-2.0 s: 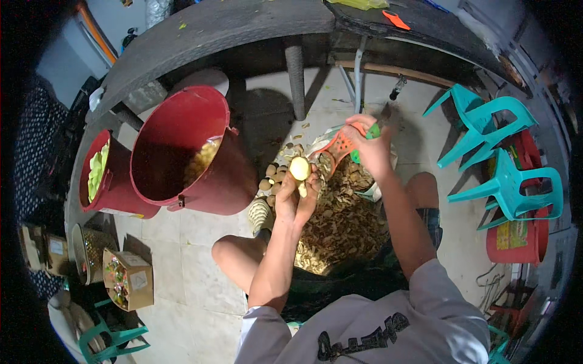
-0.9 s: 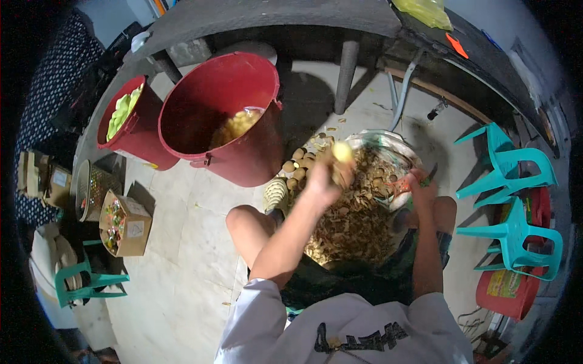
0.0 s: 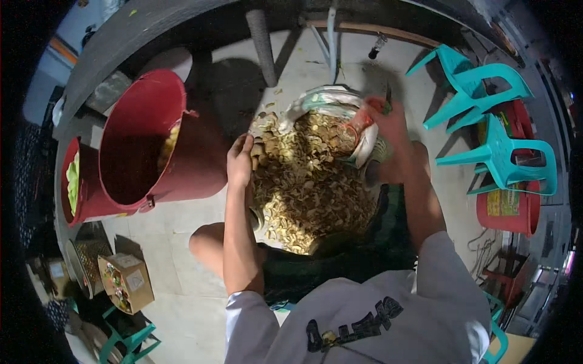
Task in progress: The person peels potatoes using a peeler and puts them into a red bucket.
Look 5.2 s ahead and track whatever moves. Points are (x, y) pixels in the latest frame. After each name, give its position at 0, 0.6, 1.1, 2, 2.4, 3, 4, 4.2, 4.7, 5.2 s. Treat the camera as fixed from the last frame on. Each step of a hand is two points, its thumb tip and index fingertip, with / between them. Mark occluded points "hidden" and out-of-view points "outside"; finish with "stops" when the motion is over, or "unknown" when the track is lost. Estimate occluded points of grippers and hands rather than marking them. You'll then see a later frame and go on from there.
orange peeler: (361, 122) (397, 112) (393, 120) (296, 154) (296, 153) (316, 144) (309, 149) (302, 150) (313, 152) (322, 154)
green-handled knife: (388, 103) (412, 97) (403, 103) (291, 134) (288, 133) (321, 116) (307, 114) (306, 125) (315, 124) (337, 123)
potato: hidden hidden hidden (269, 133) (269, 133) (269, 130) (271, 133) (269, 133) (286, 136) (270, 129)
left hand: (248, 137)/(248, 137) (324, 153)/(317, 146) (336, 146)/(332, 139) (282, 141)/(260, 127) (279, 142)/(259, 125) (282, 137)/(262, 121) (283, 146)/(257, 130) (283, 144)/(258, 130) (294, 150)/(270, 130) (264, 138)/(261, 116)
right hand: (367, 105)/(369, 100) (398, 99)/(399, 96) (393, 108)/(397, 103) (296, 142)/(296, 130) (299, 137)/(297, 125) (318, 122)/(324, 110) (306, 127)/(309, 116) (305, 135)/(307, 124) (312, 137)/(317, 125) (320, 135)/(327, 126)

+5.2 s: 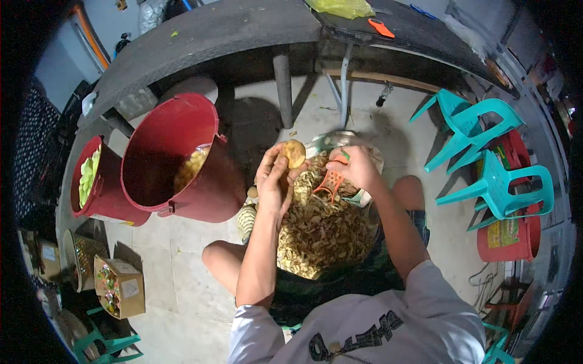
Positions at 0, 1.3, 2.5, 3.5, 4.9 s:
orange peeler: (332, 181) (342, 138) (345, 140) (350, 136) (352, 140)
green-handled knife: (344, 155) (369, 120) (377, 123) (380, 120) (385, 127)
potato: (292, 153) (316, 169) (312, 168) (314, 173) (316, 169)
left hand: (288, 159)/(285, 142) (316, 182)/(310, 156) (312, 178)/(306, 159) (316, 187)/(313, 158) (314, 178)/(309, 158)
right hand: (330, 164)/(336, 158) (342, 124)/(343, 121) (347, 123)/(348, 120) (350, 120)/(351, 117) (357, 122)/(357, 123)

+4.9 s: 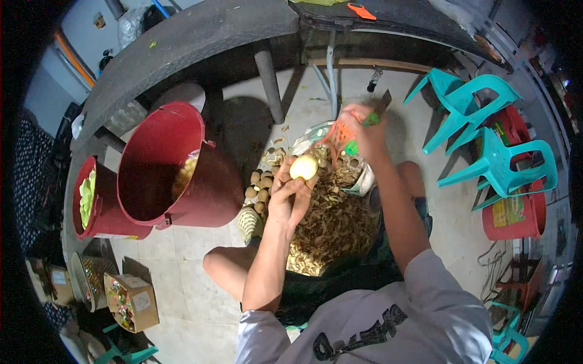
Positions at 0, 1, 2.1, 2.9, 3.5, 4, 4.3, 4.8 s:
orange peeler: (340, 134) (325, 140) (355, 153) (328, 187) (331, 190) (345, 165) (365, 141) (383, 136)
green-handled knife: (373, 116) (358, 120) (376, 132) (339, 149) (326, 153) (336, 134) (357, 130) (383, 125)
potato: (303, 168) (301, 172) (282, 166) hidden hidden hidden hidden hidden
left hand: (303, 178)/(295, 158) (307, 188)/(298, 158) (259, 168)/(285, 153) (200, 159)/(212, 148) (312, 172)/(305, 157) (274, 162)/(273, 157) (282, 168)/(283, 163) (336, 177)/(334, 170)
right hand: (343, 114)/(343, 115) (323, 113)/(325, 110) (353, 136)/(357, 134) (323, 162)/(328, 162) (321, 165)/(330, 165) (342, 137)/(348, 150) (362, 113)/(368, 123) (382, 124)/(387, 127)

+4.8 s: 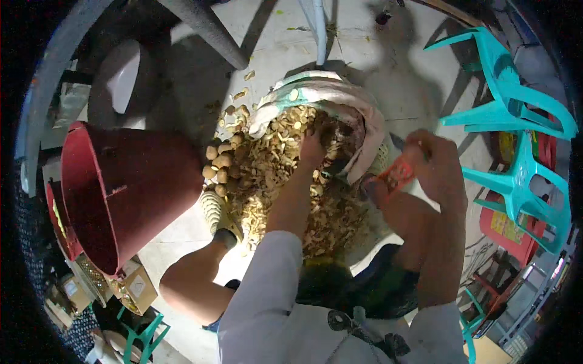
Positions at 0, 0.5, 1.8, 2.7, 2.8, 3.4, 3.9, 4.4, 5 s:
orange peeler: (398, 173) (382, 193) (228, 283) (222, 274) (222, 279) (226, 284) (258, 260) (273, 291) (260, 263)
green-handled knife: (406, 147) (389, 159) (220, 267) (209, 255) (204, 260) (209, 265) (243, 228) (291, 279) (314, 260)
potato: hidden (311, 130) (166, 284) (161, 300) (163, 305) (170, 312) (175, 323) (202, 302) (211, 296)
left hand: (319, 143)/(317, 132) (319, 135)/(312, 124) (183, 293)/(150, 272) (181, 304)/(149, 298) (185, 310)/(153, 303) (189, 316)/(155, 309) (194, 330)/(160, 316) (193, 299)/(199, 295) (224, 308)/(204, 280)
right hand: (405, 152)/(412, 149) (381, 182)/(388, 159) (215, 277)/(215, 256) (211, 269)/(205, 246) (210, 270)/(202, 252) (208, 272)/(207, 260) (248, 248)/(257, 233) (263, 284)/(269, 271) (254, 263)/(260, 237)

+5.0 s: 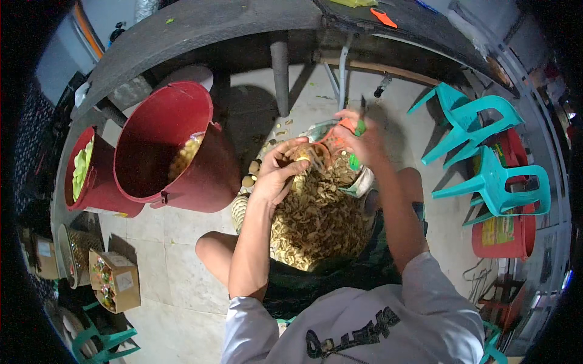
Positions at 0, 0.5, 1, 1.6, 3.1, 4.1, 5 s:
orange peeler: (334, 139) (339, 124) (339, 124) (339, 133) (319, 160) (312, 160) (318, 162)
green-handled knife: (361, 123) (366, 107) (367, 108) (364, 118) (327, 146) (317, 144) (325, 144)
potato: (302, 157) (305, 158) (308, 154) (309, 155) (292, 137) (291, 140) (292, 144)
left hand: (309, 165)/(305, 141) (306, 172)/(302, 145) (310, 165)/(303, 139) (312, 164)/(305, 142) (291, 147)/(288, 133) (296, 153)/(282, 132) (299, 157)/(280, 132)
right hand: (336, 127)/(339, 120) (340, 111)/(341, 108) (343, 112)/(345, 109) (342, 116)/(343, 113) (325, 149)/(326, 137) (317, 149)/(317, 137) (321, 148)/(325, 142)

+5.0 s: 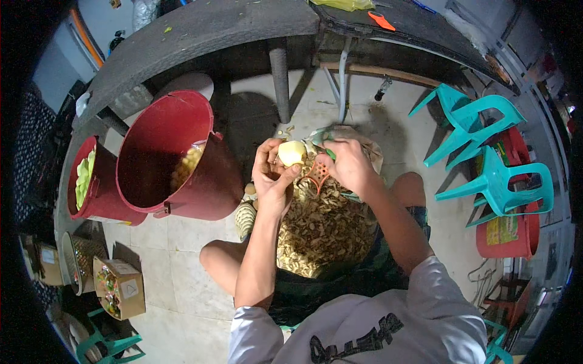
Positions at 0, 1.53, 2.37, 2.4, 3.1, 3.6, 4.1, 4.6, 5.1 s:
orange peeler: (320, 170) (341, 128) (328, 130) (325, 129) (332, 135) (339, 127) (341, 201) (331, 217) (330, 220)
green-handled knife: (326, 151) (372, 114) (361, 111) (358, 111) (369, 110) (372, 113) (350, 179) hidden hidden
potato: (292, 153) (300, 156) (285, 151) (284, 151) (297, 166) (303, 161) (298, 152) (143, 178) hidden
left hand: (300, 166)/(280, 141) (294, 167)/(297, 148) (286, 161)/(280, 141) (290, 163)/(282, 143) (297, 181)/(291, 153) (291, 171)/(295, 152) (285, 154)/(294, 146) (188, 158)/(201, 143) (163, 189)/(188, 130)
right hand: (322, 156)/(326, 150) (346, 118)/(346, 115) (335, 117)/(336, 113) (330, 115)/(331, 111) (337, 116)/(338, 111) (346, 115)/(348, 108) (349, 176)/(344, 190) (332, 192)/(331, 205) (331, 196)/(329, 211)

